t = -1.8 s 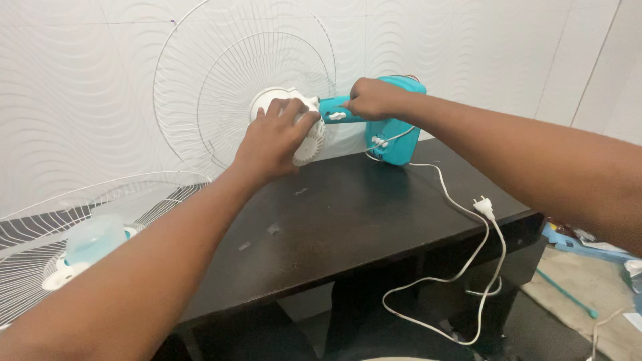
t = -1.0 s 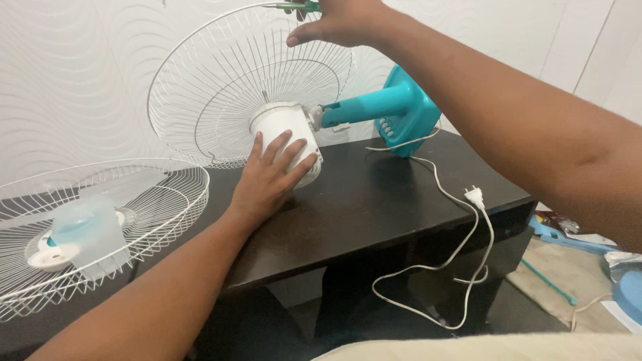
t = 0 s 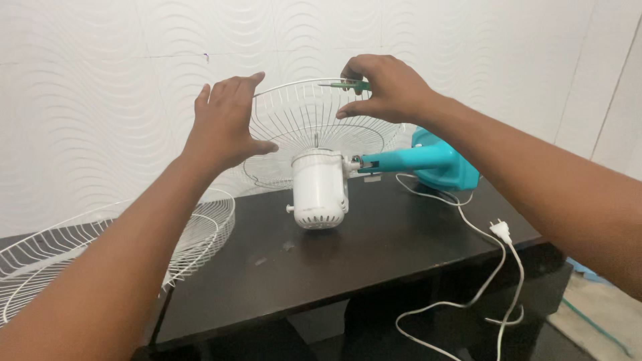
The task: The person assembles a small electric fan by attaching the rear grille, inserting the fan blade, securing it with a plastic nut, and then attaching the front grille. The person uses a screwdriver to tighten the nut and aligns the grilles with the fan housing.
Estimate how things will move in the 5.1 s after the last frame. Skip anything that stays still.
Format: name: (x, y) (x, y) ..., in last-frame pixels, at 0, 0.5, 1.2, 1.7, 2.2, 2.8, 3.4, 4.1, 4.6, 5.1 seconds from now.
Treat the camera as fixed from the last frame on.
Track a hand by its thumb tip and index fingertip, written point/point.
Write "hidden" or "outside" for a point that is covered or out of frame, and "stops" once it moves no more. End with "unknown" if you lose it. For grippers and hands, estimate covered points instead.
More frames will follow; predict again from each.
small green screwdriver: (351, 85) (378, 122) (388, 153) (367, 87) (326, 116) (313, 125) (318, 122) (318, 125) (312, 111) (199, 125)
left hand: (276, 148)/(260, 75) (293, 155)/(275, 130) (279, 190)/(277, 184) (282, 187)/(283, 176) (287, 192)/(284, 180) (291, 187)/(285, 180) (323, 161)/(306, 144) (325, 159)/(306, 145) (286, 143)/(283, 127) (170, 217)/(155, 194)
right hand: (339, 118)/(350, 84) (361, 145)/(377, 109) (367, 175)/(369, 168) (356, 111)/(356, 116) (323, 151)/(318, 140) (308, 150)/(318, 142) (315, 150)/(321, 143) (319, 149)/(328, 141) (308, 138)/(320, 127) (207, 154)/(210, 146)

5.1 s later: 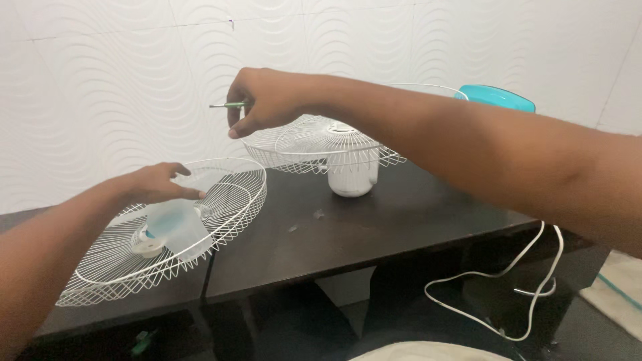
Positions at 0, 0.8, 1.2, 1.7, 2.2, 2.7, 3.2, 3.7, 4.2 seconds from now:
translucent fan blade: (173, 219) (171, 220) (158, 221) (147, 208) (192, 75) (342, 37) (356, 66) (361, 92) (363, 77)
small green screwdriver: (231, 104) (256, 99) (261, 96) (278, 83) (358, 20) outside outside (428, 25) (419, 40)
left hand: (201, 196)/(186, 174) (192, 199)/(163, 170) (183, 211)/(170, 172) (171, 210)/(177, 161) (204, 90)/(186, 46) (353, 38)/(348, 23) (357, 72)/(365, 50) (354, 102)/(377, 77) (354, 86)/(379, 58)
right hand: (239, 134)/(241, 126) (255, 129)/(262, 118) (262, 125)/(269, 114) (277, 112)/(282, 103) (339, 50)/(341, 42) outside (413, 24)/(417, 18) (408, 54)/(411, 46) (398, 60)/(404, 54)

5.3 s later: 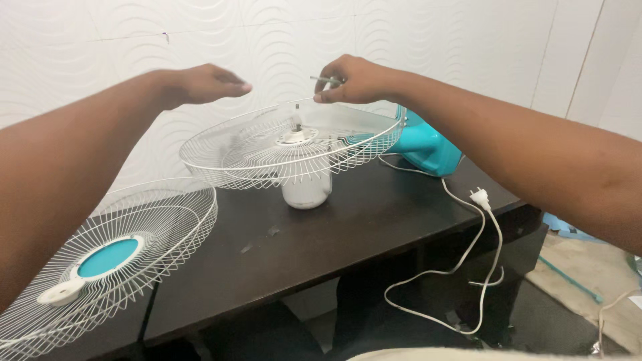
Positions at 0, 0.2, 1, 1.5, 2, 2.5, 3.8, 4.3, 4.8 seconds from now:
white plastic blade nut: (61, 292) (61, 292) hidden hidden hidden hidden (71, 242) (223, 94) (313, 78)
small green screwdriver: (328, 80) (326, 102) (313, 59) (322, 76) (314, 95) (306, 101) (129, 202) (283, 48) (338, 47)
left hand: (249, 96)/(241, 88) (200, 127)/(195, 133) (165, 125)/(208, 139) (166, 128)/(206, 141) (234, 102)/(230, 105) (231, 122)/(229, 120) (103, 242)/(100, 227) (210, 52)/(236, 70) (290, 59)/(286, 70)
right hand: (319, 105)/(323, 95) (315, 125)/(314, 105) (301, 71)/(317, 84) (281, 76)/(283, 102) (302, 117)/(306, 108) (297, 124)/(298, 110) (115, 240)/(114, 221) (246, 76)/(235, 46) (319, 66)/(317, 74)

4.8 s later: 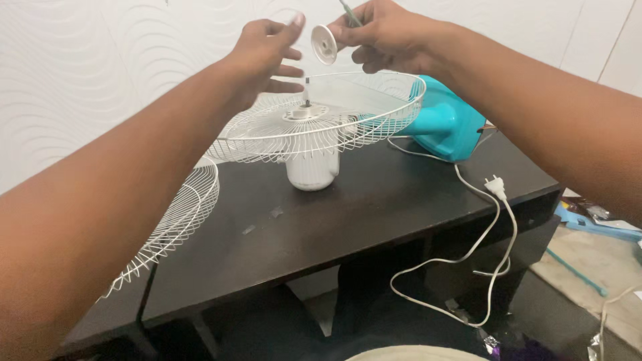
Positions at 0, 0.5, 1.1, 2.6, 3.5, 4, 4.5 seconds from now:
white plastic blade nut: (324, 43) (317, 70) (313, 76) (308, 74) (307, 83) stops
small green screwdriver: (351, 14) (328, 42) (314, 46) (323, 49) (307, 51) (307, 44) (322, 45)
left hand: (298, 26)/(293, 39) (320, 104)/(298, 85) (324, 98)/(279, 29) (320, 97)/(281, 34) (316, 95)/(281, 57) (320, 96)/(286, 81) (319, 98)/(289, 88)
right hand: (330, 34)/(327, 44) (316, 57)/(323, 66) (303, 68)/(313, 71) (307, 74)/(307, 70) (316, 83)/(300, 78) (292, 57)/(314, 69) (303, 65)/(316, 75)

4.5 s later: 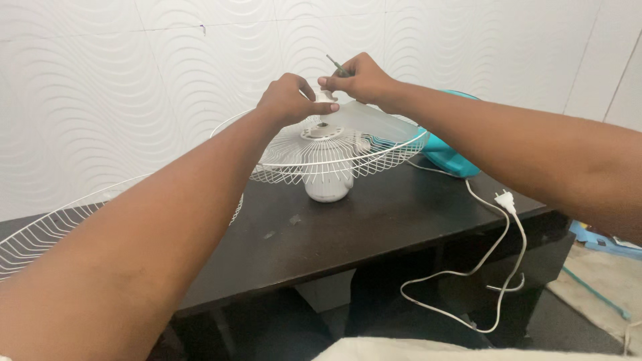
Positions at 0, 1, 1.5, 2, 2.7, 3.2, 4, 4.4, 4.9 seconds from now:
small green screwdriver: (338, 66) (344, 66) (346, 65) (336, 75) (321, 72) (314, 78) (313, 71) stops
left hand: (335, 113)/(307, 104) (335, 113)/(307, 100) (334, 112)/(310, 100) (332, 114)/(309, 100) (332, 111)/(303, 96) (332, 113)/(302, 91) (331, 114)/(295, 81) stops
right hand: (320, 83)/(332, 92) (331, 71)/(334, 86) (327, 68)/(330, 86) (323, 97)/(324, 94) (319, 97)/(325, 92) (318, 103)/(322, 95) (330, 101)/(316, 98) (320, 96)/(326, 92) (320, 99)/(326, 92)

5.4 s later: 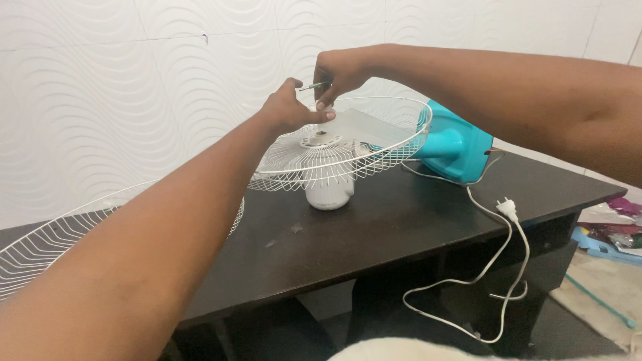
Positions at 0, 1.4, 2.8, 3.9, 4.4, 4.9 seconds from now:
small green screwdriver: (315, 86) (324, 75) (332, 80) (319, 83) (324, 79) (317, 83)
left hand: (334, 118)/(298, 86) (334, 117)/(306, 102) (335, 116)/(308, 97) (333, 117)/(303, 94) (329, 130)/(306, 88) (328, 126)/(302, 87)
right hand: (322, 110)/(324, 103) (312, 90)/(336, 97) (334, 107)/(320, 98) (319, 107)/(327, 96) (326, 96)/(336, 98) (316, 98)/(343, 100)

